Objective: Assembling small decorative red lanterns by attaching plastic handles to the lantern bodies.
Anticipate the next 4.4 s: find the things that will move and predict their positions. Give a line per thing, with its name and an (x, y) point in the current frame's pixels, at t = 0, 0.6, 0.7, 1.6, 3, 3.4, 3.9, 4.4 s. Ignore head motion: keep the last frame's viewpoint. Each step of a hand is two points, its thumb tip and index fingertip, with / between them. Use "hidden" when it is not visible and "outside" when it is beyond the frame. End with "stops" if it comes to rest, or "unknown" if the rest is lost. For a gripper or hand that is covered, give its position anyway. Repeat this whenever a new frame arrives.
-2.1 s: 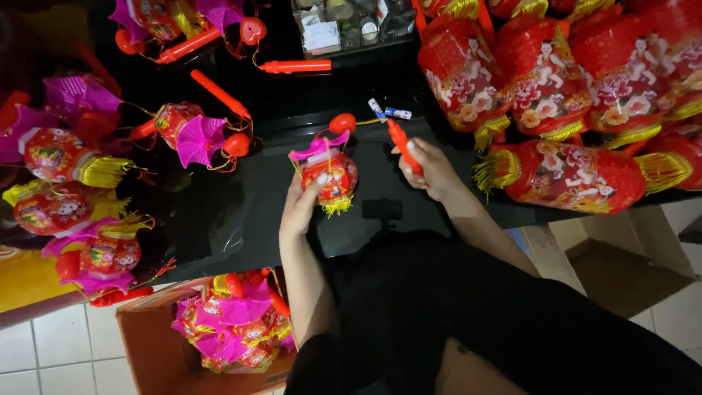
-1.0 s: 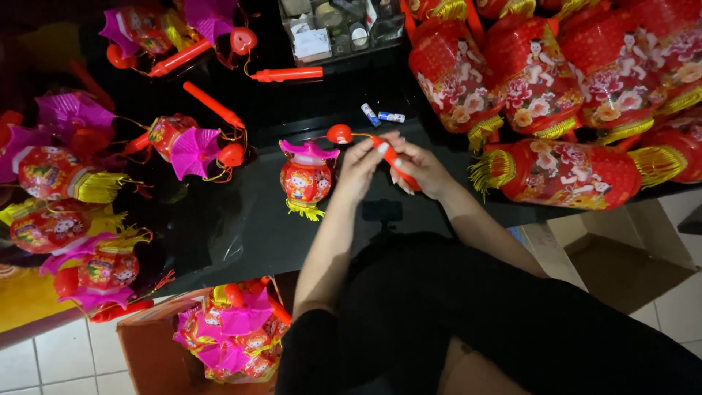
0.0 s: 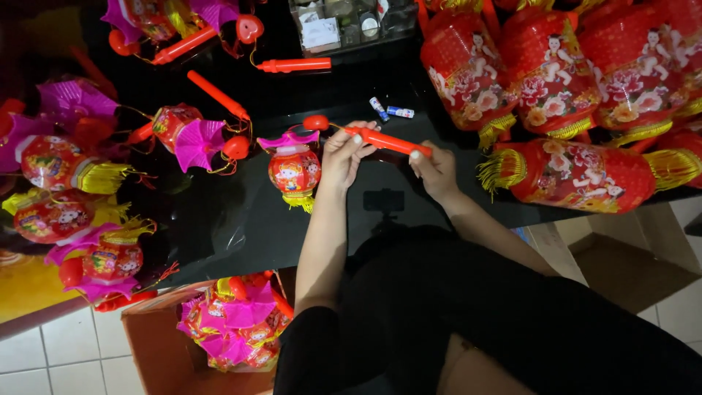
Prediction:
red plastic tube handle: (393, 144) (388, 140) (388, 139) (389, 140) (394, 128) (369, 139) (350, 142) (354, 145)
left hand: (360, 136)/(364, 121) (356, 131)/(360, 119) (356, 132)/(359, 119) (359, 132)/(361, 119) (356, 126)/(363, 129) (354, 126)/(362, 114) (340, 120)/(360, 110) (348, 123)/(361, 121)
right hand: (411, 151)/(411, 168) (409, 152)/(409, 148) (409, 153)/(411, 138) (407, 152)/(411, 139) (414, 144)/(410, 131) (389, 144)/(386, 130) (368, 120)/(369, 97) (371, 124)/(369, 117)

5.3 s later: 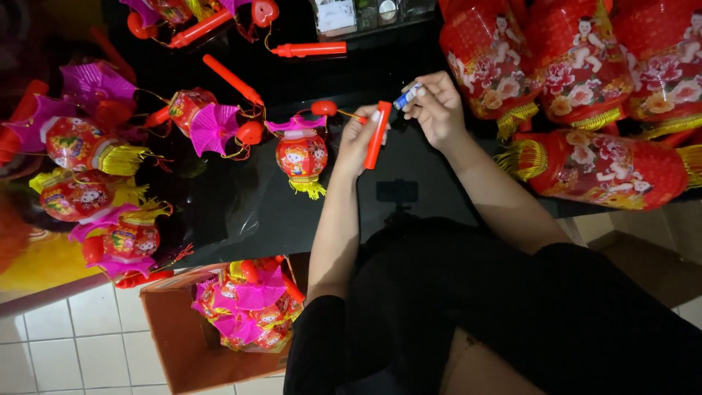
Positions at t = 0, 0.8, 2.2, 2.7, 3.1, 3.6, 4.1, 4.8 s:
red plastic tube handle: (377, 135) (375, 135) (381, 136) (384, 139) (388, 148) (382, 133) (413, 116) (393, 124)
blue and white AA battery: hidden (412, 93) (409, 103) (406, 110) hidden hidden hidden hidden
left hand: (376, 116)/(383, 110) (372, 113)/(378, 114) (381, 114)/(389, 114) (391, 119)/(394, 117) (400, 127)/(400, 122) (371, 107)/(373, 104) (372, 108)/(368, 103) (384, 117)/(379, 99)
right hand: (418, 91)/(418, 81) (408, 96)/(408, 74) (412, 99)/(409, 83) (408, 110)/(400, 104) (404, 111)/(389, 97) (379, 137)/(386, 90) (411, 104)/(405, 88) (390, 132)/(389, 119)

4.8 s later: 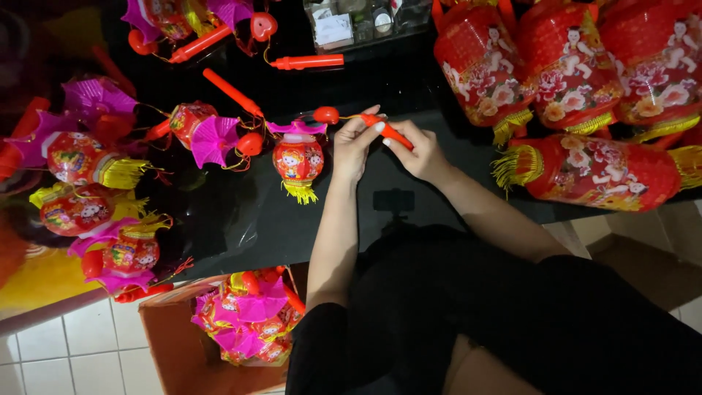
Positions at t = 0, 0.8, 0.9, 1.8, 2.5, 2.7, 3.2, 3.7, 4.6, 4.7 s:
small red lantern with magenta top: (298, 158) (298, 158) (298, 158) (298, 158) (298, 158) (298, 158) (298, 158) (318, 142) (368, 143) (370, 142)
red plastic tube handle: (391, 133) (391, 133) (389, 132) (388, 134) (400, 143) (394, 133) (404, 144) (419, 137) (426, 126) (425, 126)
left hand: (382, 126)/(376, 109) (381, 127)/(372, 109) (380, 127)/(369, 103) (384, 130)/(374, 113) (389, 135)/(383, 118) (388, 131)/(381, 120) (389, 135)/(385, 105) (342, 140)/(303, 115) (353, 155)/(366, 134) (354, 156)/(365, 133)
right hand: (388, 141)/(387, 129) (391, 144)/(395, 131) (392, 141)/(391, 128) (395, 141)/(392, 120) (400, 134)/(393, 141) (392, 145)/(389, 135) (401, 134)/(389, 137) (416, 130)/(406, 138) (430, 115)/(411, 130) (431, 115)/(411, 134)

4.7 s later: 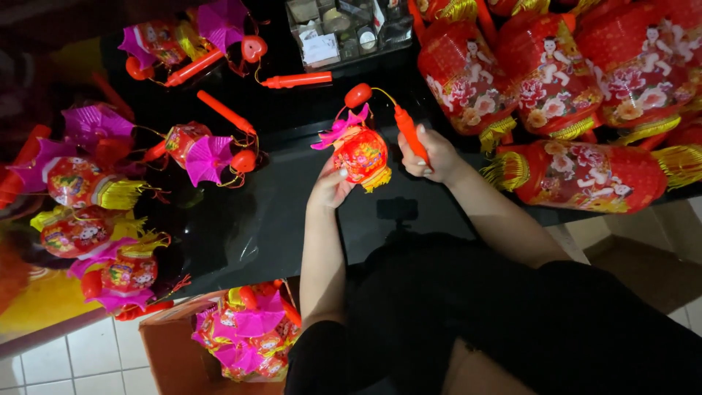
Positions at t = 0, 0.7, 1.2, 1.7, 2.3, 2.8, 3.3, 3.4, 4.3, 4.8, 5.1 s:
small red lantern with magenta top: (360, 154) (359, 149) (361, 150) (360, 150) (366, 161) (392, 192) (395, 199) (396, 197) (354, 175) (303, 159) (303, 159)
red plastic tube handle: (412, 136) (411, 138) (409, 137) (410, 136) (411, 154) (424, 176) (427, 179) (428, 176) (418, 168) (416, 142) (417, 156)
left hand: (345, 168)/(356, 145) (345, 161)/(357, 143) (344, 162)/(357, 142) (345, 161)/(357, 142) (378, 186)/(357, 150) (389, 207)/(383, 192) (388, 213)/(390, 206) (392, 221)/(386, 191) (359, 184)/(339, 172) (421, 175)/(409, 163) (401, 135)/(405, 120)
right hand: (417, 125)/(400, 145) (413, 128)/(400, 146) (416, 129)/(402, 150) (410, 128)/(396, 139) (407, 152)/(400, 142) (434, 188)/(420, 179) (442, 199)/(423, 187) (440, 183)/(422, 174) (426, 150)/(405, 157) (420, 144)/(414, 148) (418, 150)/(408, 155)

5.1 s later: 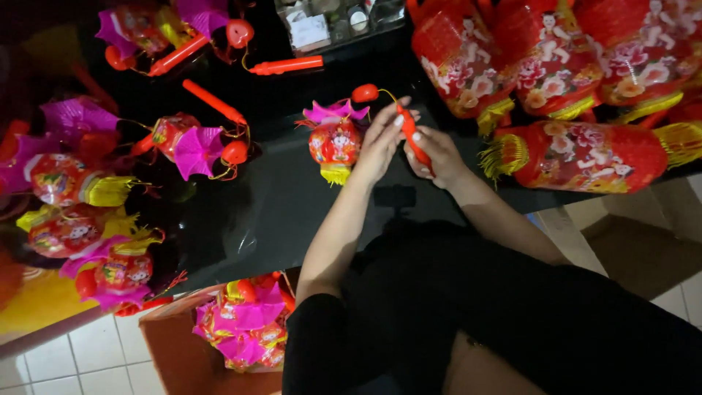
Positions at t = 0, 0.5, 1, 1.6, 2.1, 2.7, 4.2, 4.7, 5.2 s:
red plastic tube handle: (415, 140) (385, 131) (395, 125) (401, 122) (400, 125) (400, 129) (374, 130) (408, 114) (382, 134)
blue and white AA battery: hidden hidden hidden hidden hidden hidden (377, 159) (374, 143) hidden
left hand: (397, 119)/(400, 103) (363, 117)/(368, 106) (365, 117)/(369, 105) (368, 115)/(370, 101) (370, 119)/(372, 105) (373, 121)/(376, 108) (360, 114)/(379, 113) (363, 112)/(375, 109) (356, 118)/(369, 111)
right hand: (415, 134)/(405, 140) (407, 145)/(400, 137) (415, 134)/(415, 135) (420, 129)/(422, 122) (422, 129)/(422, 125) (424, 132)/(429, 129) (373, 123)/(369, 101) (400, 122)/(403, 92) (373, 150)/(376, 123)

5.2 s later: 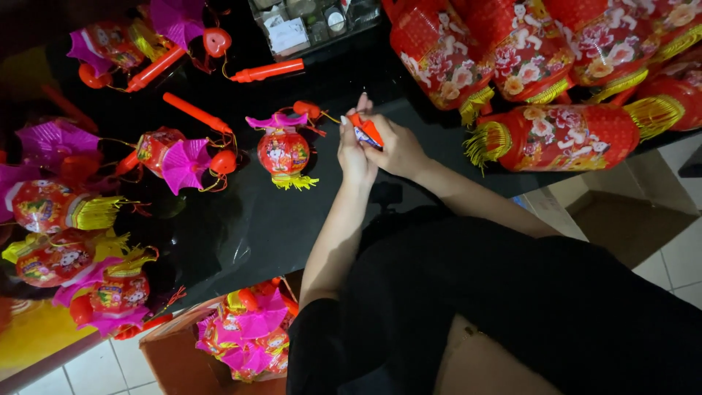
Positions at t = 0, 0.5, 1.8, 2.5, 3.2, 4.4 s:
left hand: (344, 118)/(356, 110) (333, 112)/(343, 107) (335, 114)/(344, 107) (348, 118)/(344, 107) (353, 124)/(344, 105) (357, 120)/(346, 100)
right hand: (363, 148)/(364, 121) (372, 125)/(370, 103) (370, 138)/(368, 135) (376, 137)/(378, 127) (373, 138)/(378, 126) (375, 137)/(375, 132)

